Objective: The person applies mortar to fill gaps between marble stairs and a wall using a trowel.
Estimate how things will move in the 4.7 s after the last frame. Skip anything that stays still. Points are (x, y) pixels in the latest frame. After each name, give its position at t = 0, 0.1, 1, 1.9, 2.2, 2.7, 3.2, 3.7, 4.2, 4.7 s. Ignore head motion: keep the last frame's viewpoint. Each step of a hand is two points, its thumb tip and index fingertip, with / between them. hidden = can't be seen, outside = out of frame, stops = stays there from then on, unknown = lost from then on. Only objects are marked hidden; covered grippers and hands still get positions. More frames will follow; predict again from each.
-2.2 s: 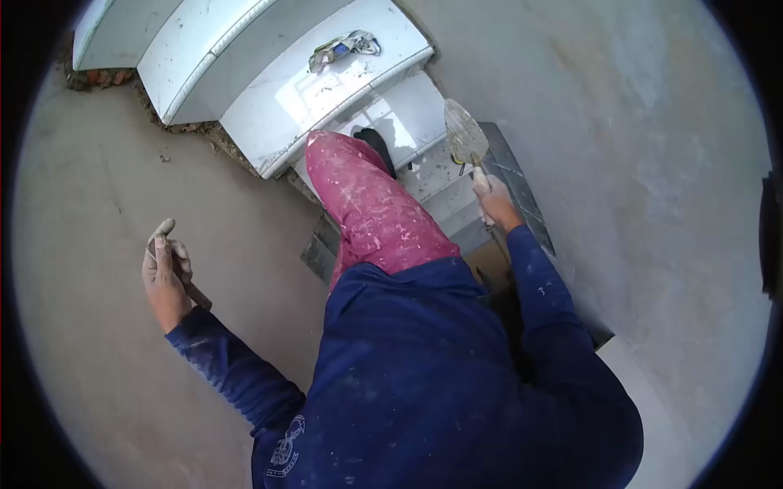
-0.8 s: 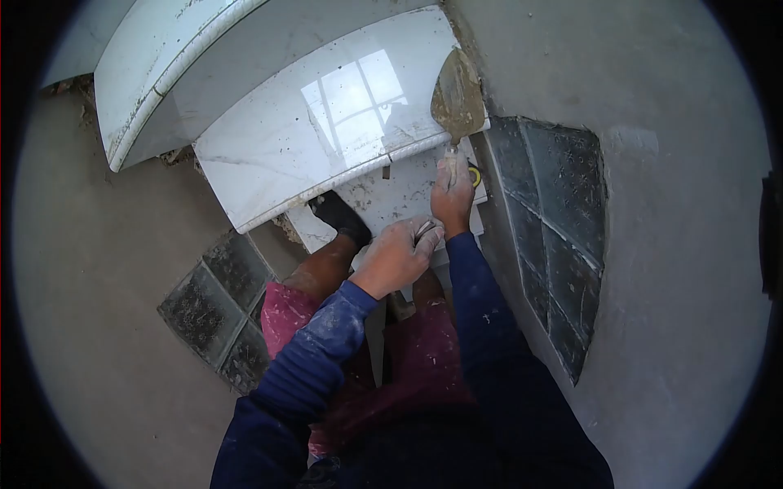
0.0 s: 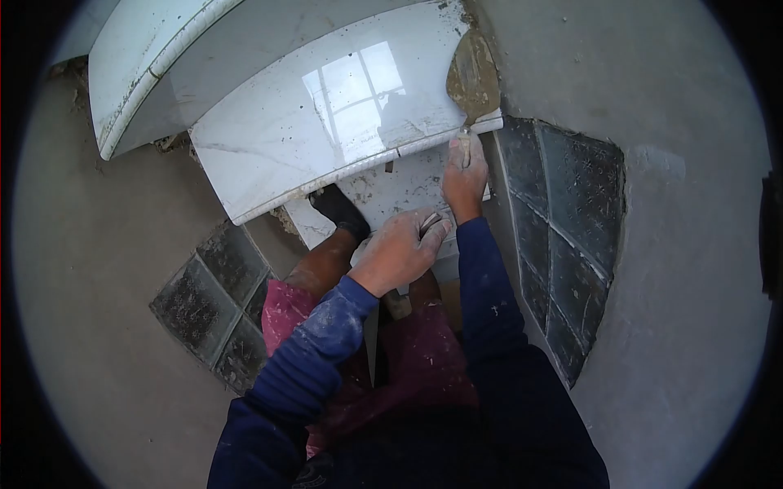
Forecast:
mortar-covered trowel with wooden handle: (472, 88) (476, 122) (479, 94) (485, 133) (471, 137) (356, 152) (267, 191) (246, 187) (227, 177) (215, 237)
thin flat stick: (428, 224) (424, 225) (438, 214) (419, 210) (427, 218) (416, 238) (341, 261) (488, 73) (357, 47) (228, 128)
left hand: (444, 225)/(436, 227) (442, 225)/(433, 225) (455, 216)/(445, 220) (436, 213)/(425, 222) (440, 221)/(428, 225) (397, 195)/(400, 189) (304, 187)/(319, 183) (284, 175)/(298, 173) (258, 176)/(275, 188) (238, 250)/(251, 251)
right hand: (453, 144)/(464, 135) (457, 172)/(467, 161) (464, 144)/(473, 137) (467, 183)/(478, 174) (457, 197)/(468, 183) (398, 241)/(400, 215) (340, 257)/(329, 243) (485, 93)/(493, 80) (364, 67)/(372, 57) (232, 143)/(232, 129)

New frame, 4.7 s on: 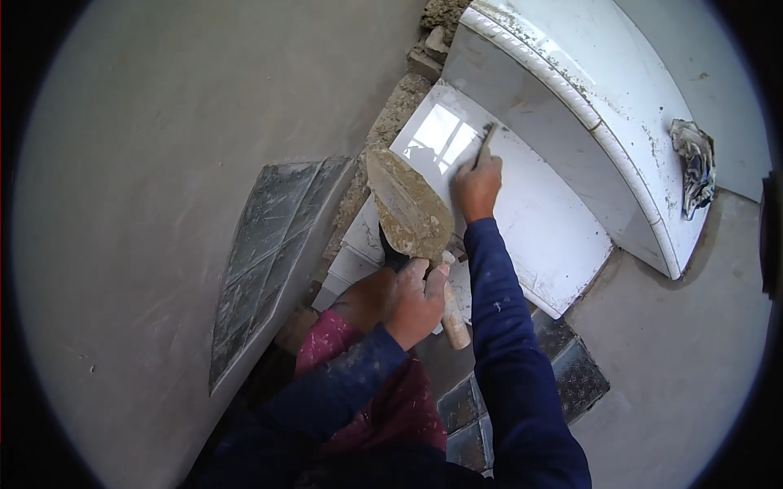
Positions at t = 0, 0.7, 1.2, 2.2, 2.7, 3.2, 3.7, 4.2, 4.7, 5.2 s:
mortar-covered trowel with wooden handle: (414, 214) (406, 207) (454, 197) (547, 335) (281, 392) (275, 291) (334, 313) (317, 338) (303, 340) (332, 331)
thin flat stick: (485, 147) (516, 147) (514, 261) (530, 398) (526, 380) (499, 347) (487, 306) (471, 295) (442, 191) (490, 282)
yellow and black tape measure: (496, 312) (496, 312) (496, 312) (496, 312) (496, 312) (496, 312) (490, 310) (473, 279) (445, 173) (449, 170)
left hand: (445, 265)/(435, 268) (428, 261)/(421, 257) (470, 247)/(462, 243) (503, 398)/(485, 375) (251, 419)/(234, 399) (251, 373)/(239, 357) (319, 369)/(314, 351) (302, 375)/(296, 372) (291, 378)/(286, 378) (313, 365)/(306, 365)
right hand: (474, 160)/(481, 149) (513, 168)/(513, 155) (510, 271)/(504, 271) (519, 406)/(515, 404) (515, 386)/(514, 388) (486, 351)/(500, 346) (476, 312)/(498, 309) (448, 301)/(486, 287) (418, 206)/(451, 197) (481, 285)/(476, 279)

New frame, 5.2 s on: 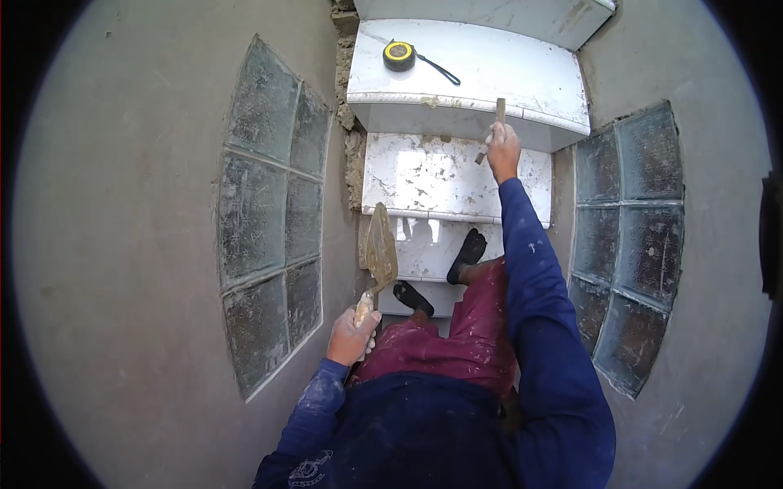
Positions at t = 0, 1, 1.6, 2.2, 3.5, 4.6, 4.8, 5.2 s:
mortar-covered trowel with wooden handle: (380, 254) (378, 275) (382, 269) (393, 256) (378, 286) stops
thin flat stick: (499, 120) (441, 111) (466, 135) (552, 165) (433, 148) (474, 152) (370, 160) (424, 146)
right hand: (495, 126)/(488, 129) (438, 119)/(438, 123) (468, 145)/(467, 147) (541, 168)/(549, 164) (430, 155)/(441, 142) (463, 162)/(474, 152) (374, 168)/(376, 166) (417, 159)/(421, 155)

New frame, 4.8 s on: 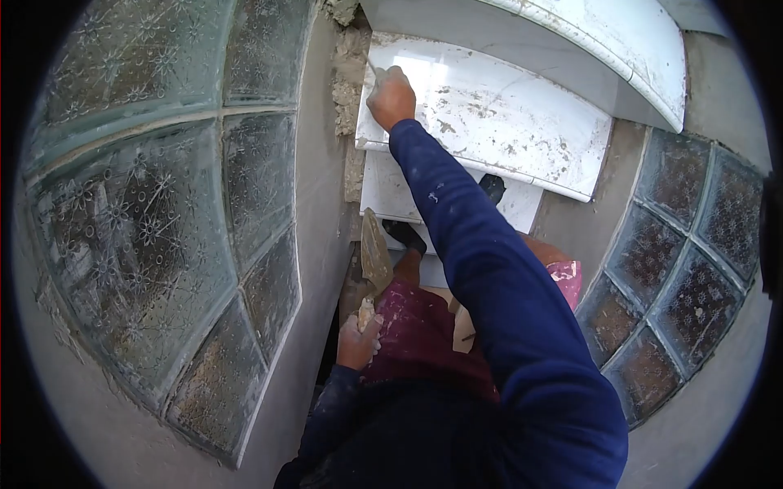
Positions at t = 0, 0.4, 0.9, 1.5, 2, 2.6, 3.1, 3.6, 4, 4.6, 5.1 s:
mortar-covered trowel with wooden handle: (376, 259) (372, 263) (365, 263) (372, 256) (386, 257) (390, 261) (377, 271) (376, 276) (393, 264) (379, 277) (371, 284)
thin flat stick: (374, 72) (461, 63) (374, 56) (393, 94) (609, 147) (410, 114) (373, 122) (446, 99) (566, 150) (530, 135) (508, 92)
left hand: (380, 317)/(373, 327) (379, 318)/(373, 327) (373, 317)/(367, 327) (378, 311)/(372, 320) (386, 311)/(379, 320) (393, 315)/(386, 324) (383, 323)/(377, 332) (383, 327)/(378, 335) (395, 317)/(387, 326) (388, 327)/(381, 336) (379, 336)/(375, 344)
right hand: (380, 85)/(383, 82) (447, 79)/(453, 75) (382, 65)/(376, 59) (409, 113)/(404, 106) (600, 157)/(600, 156) (412, 135)/(412, 130) (380, 146)/(382, 139) (446, 117)/(447, 114) (563, 167)/(563, 163) (523, 151)/(525, 139) (499, 105)/(503, 100)

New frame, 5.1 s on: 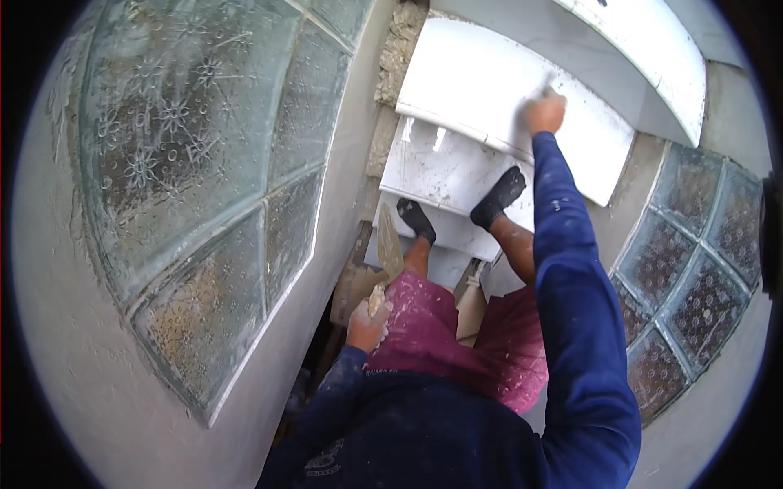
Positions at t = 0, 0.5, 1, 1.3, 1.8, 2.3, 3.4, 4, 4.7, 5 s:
mortar-covered trowel with wooden handle: (389, 249) (373, 256) (391, 221) (394, 207) (394, 204) (423, 202) (394, 254) (399, 251) (381, 243) (380, 242)
thin flat stick: (547, 86) (417, 44) (473, 214) (523, 231) (601, 242) (597, 222) (512, 161) (457, 140) (556, 191) (555, 192)
left hand: (389, 305)/(383, 315) (382, 309)/(377, 318) (385, 284)/(375, 293) (382, 271)/(368, 279) (376, 269)/(361, 275) (413, 258)/(405, 261) (407, 299)/(407, 297) (411, 299)/(407, 295) (403, 289)/(401, 283) (403, 287)/(402, 281)
right hand: (537, 96)/(541, 93) (423, 57)/(421, 48) (475, 230)/(473, 220) (525, 246)/(526, 234) (597, 250)/(605, 241) (593, 228)/(601, 221) (510, 172)/(513, 169) (455, 140)/(457, 141) (548, 198)/(552, 198) (547, 198)/(551, 196)

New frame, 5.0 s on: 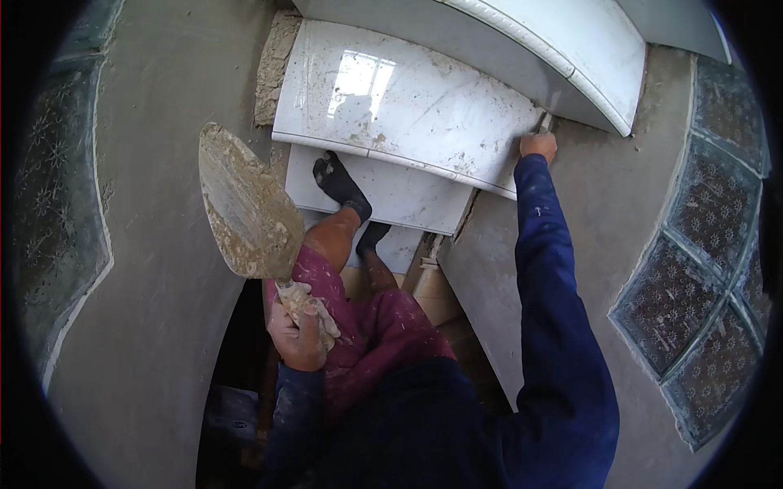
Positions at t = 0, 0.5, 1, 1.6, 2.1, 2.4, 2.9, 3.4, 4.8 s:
mortar-covered trowel with wooden handle: (252, 214) (253, 215) (246, 221) (255, 225) (271, 222) (292, 220) (278, 223) (283, 219) (495, 360)
thin flat stick: (544, 125) (410, 57) (303, 52) (283, 86) (515, 166) (495, 130) (538, 141) (413, 137) (485, 371)
left hand: (308, 301)/(307, 286) (306, 304)/(305, 291) (296, 304)/(294, 289) (304, 309)/(303, 294) (320, 308)/(319, 295) (328, 309)/(325, 297) (322, 309)/(319, 297) (325, 309)/(324, 297) (440, 399)/(431, 367)
right hand: (534, 132)/(539, 132) (393, 75)/(401, 71) (319, 62)/(318, 56) (282, 110)/(287, 103) (500, 181)/(503, 174) (491, 145)/(491, 147) (529, 154)/(530, 152) (408, 150)/(411, 143) (451, 372)/(446, 352)

